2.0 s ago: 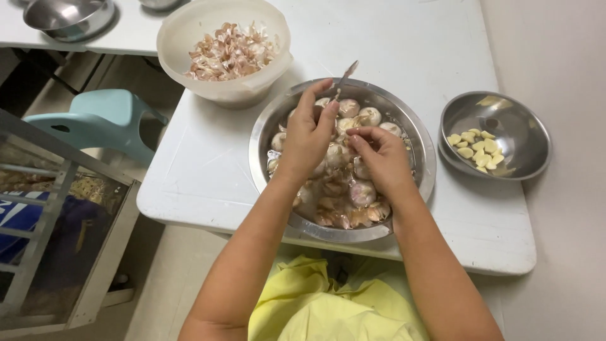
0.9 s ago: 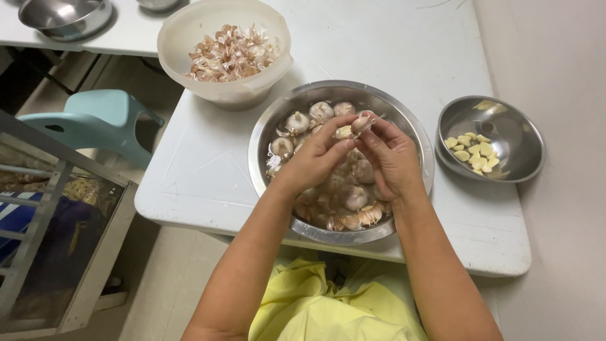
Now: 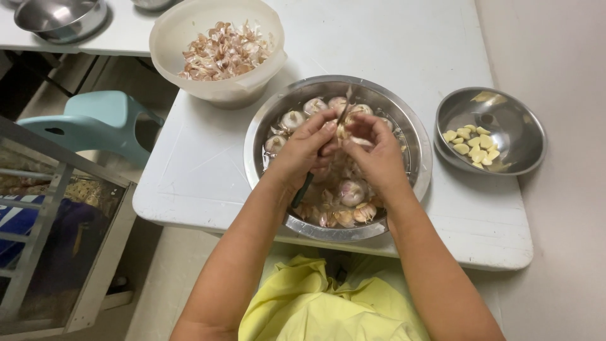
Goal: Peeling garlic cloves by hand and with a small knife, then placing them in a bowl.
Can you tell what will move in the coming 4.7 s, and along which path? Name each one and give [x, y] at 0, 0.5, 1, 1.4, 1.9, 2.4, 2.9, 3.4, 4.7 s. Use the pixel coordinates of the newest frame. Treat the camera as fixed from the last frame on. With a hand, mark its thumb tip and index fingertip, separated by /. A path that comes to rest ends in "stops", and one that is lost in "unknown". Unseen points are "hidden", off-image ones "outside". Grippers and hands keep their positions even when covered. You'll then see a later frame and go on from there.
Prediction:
small knife with dark green handle: [329, 140] [338, 149] [349, 135] [350, 132] [343, 139] [343, 145] [324, 129] [342, 135] [346, 140]
garlic clove: [345, 134] [368, 121] [368, 118] [361, 120] [353, 122] [356, 123] [357, 122] [351, 122] [358, 123]
left hand: [333, 124]/[342, 111] [348, 139]/[357, 110] [354, 137]/[364, 112] [355, 130]/[362, 112] [346, 126]/[349, 120] [353, 129]/[355, 121] [324, 110]/[326, 105] [344, 122]/[347, 113] [345, 130]/[354, 117]
right hand: [342, 146]/[353, 113] [364, 125]/[371, 112] [361, 125]/[369, 111] [356, 131]/[365, 118] [349, 129]/[362, 113] [361, 126]/[366, 114] [359, 129]/[364, 112] [352, 130]/[352, 119] [365, 125]/[367, 114]

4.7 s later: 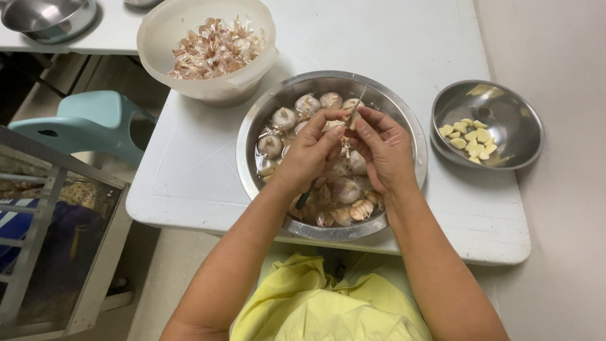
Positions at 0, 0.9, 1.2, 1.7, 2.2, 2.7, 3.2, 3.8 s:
small knife with dark green handle: [339, 137] [342, 133] [342, 132] [334, 143] [337, 144] [323, 151] [347, 139] [346, 136]
garlic clove: [351, 119] [357, 117] [357, 116] [355, 117] [363, 123] stops
left hand: [338, 127]/[347, 113] [345, 131]/[354, 107] [339, 130]/[350, 109] [339, 128]/[349, 111] [343, 134]/[354, 118] [333, 131]/[347, 109] [353, 139]/[364, 106] [348, 134]/[361, 107]
right hand: [358, 121]/[360, 110] [346, 126]/[357, 108] [350, 124]/[359, 106] [360, 119]/[358, 107] [370, 115]/[360, 110] [374, 114]/[370, 106] [376, 113]/[370, 105] [371, 117]/[365, 110]

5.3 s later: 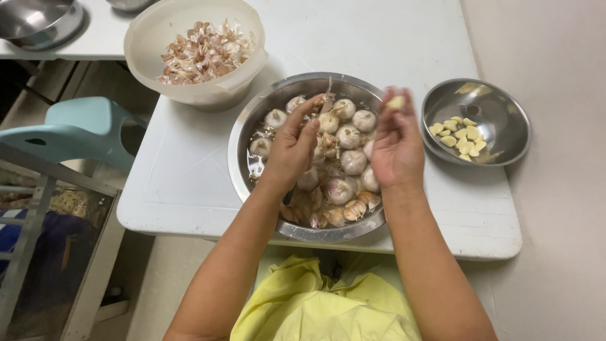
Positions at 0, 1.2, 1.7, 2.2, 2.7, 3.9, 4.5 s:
small knife with dark green handle: [316, 121] [229, 52] [256, 50] [293, 88] [310, 105] [335, 117] [331, 114]
plump garlic clove: hidden hidden hidden [320, 122] [324, 118] [344, 105] [337, 104]
left hand: [311, 122]/[319, 94] [221, 57]/[222, 26] [259, 55]/[250, 36] [308, 87]/[308, 89] [321, 106]/[316, 116] [338, 121]/[343, 96] [335, 114]/[338, 100]
right hand: [397, 115]/[403, 93] [287, 207]/[285, 190] [264, 184]/[250, 174] [312, 130]/[313, 114] [320, 122]/[324, 108] [346, 105]/[346, 99] [339, 106]/[337, 100]

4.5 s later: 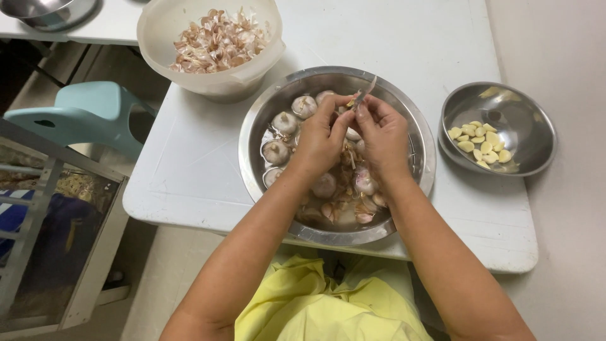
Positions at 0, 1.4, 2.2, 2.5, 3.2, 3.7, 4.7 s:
small knife with dark green handle: [348, 112] [355, 116] [343, 119] [347, 122] [341, 118] [319, 112] [342, 125]
plump garlic clove: [355, 101] [363, 103] [360, 102] [364, 105] [361, 107] [364, 100] [368, 98]
left hand: [352, 112]/[357, 98] [357, 118]/[360, 96] [346, 107]/[355, 97] [350, 112]/[359, 98] [347, 109]/[355, 93] [328, 98]/[336, 81] [350, 117]/[361, 91]
right hand: [357, 104]/[355, 98] [370, 96]/[365, 94] [372, 97]/[364, 92] [374, 98]/[366, 92] [367, 107]/[365, 94] [371, 103]/[368, 85] [372, 102]/[375, 84]

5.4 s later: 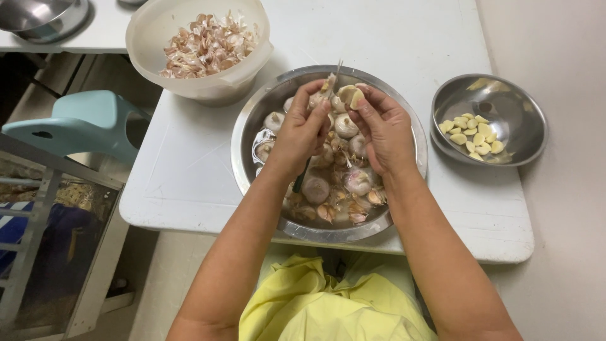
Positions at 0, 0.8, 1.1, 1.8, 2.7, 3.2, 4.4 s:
small knife with dark green handle: [321, 119] [333, 124] [327, 130] [322, 127] [302, 117] [309, 123] [343, 122]
plump garlic clove: [355, 98] [351, 102] [350, 104] [364, 96] [452, 127] [501, 144] [501, 144]
slender garlic clove: [345, 94] [345, 101] [344, 104] [337, 100] [310, 90] [318, 92] [355, 102]
left hand: [323, 103]/[328, 81] [334, 111]/[343, 97] [333, 111]/[341, 98] [330, 110]/[336, 96] [304, 96]/[307, 83] [313, 100]/[318, 89] [345, 118]/[358, 93]
right hand: [359, 98]/[360, 86] [359, 96]/[358, 87] [364, 97]/[358, 90] [377, 91]/[366, 83] [347, 145]/[344, 132] [478, 103]/[448, 87] [361, 97]/[365, 93]

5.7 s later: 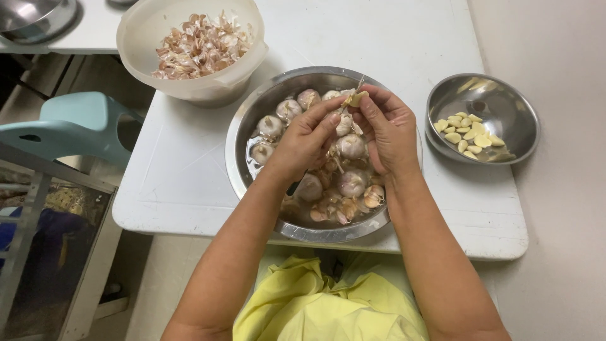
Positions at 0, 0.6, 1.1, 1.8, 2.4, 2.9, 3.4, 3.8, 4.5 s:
small knife with dark green handle: [332, 129] [336, 127] [332, 129] [324, 128] [289, 111] [210, 43] [214, 38] [298, 80] [337, 121]
slender garlic clove: [358, 99] [362, 98] [362, 97] [366, 97] [459, 99] hidden hidden hidden hidden
papery garlic skin: [348, 98] [350, 98] [352, 96] [347, 94] [291, 64] hidden hidden hidden hidden
left hand: [332, 115]/[343, 96] [336, 118]/[346, 97] [336, 116]/[345, 94] [326, 113]/[336, 90] [282, 91]/[283, 70] [206, 45]/[221, 60] [209, 38]/[215, 34] [302, 75]/[302, 75] [354, 128]/[344, 102]
right hand: [362, 96]/[363, 88] [366, 99]/[368, 86] [363, 104]/[369, 85] [365, 103]/[377, 81] [463, 104]/[450, 86] [320, 166]/[318, 158] [327, 162]/[325, 162] [323, 155]/[319, 149] [360, 107]/[360, 96]

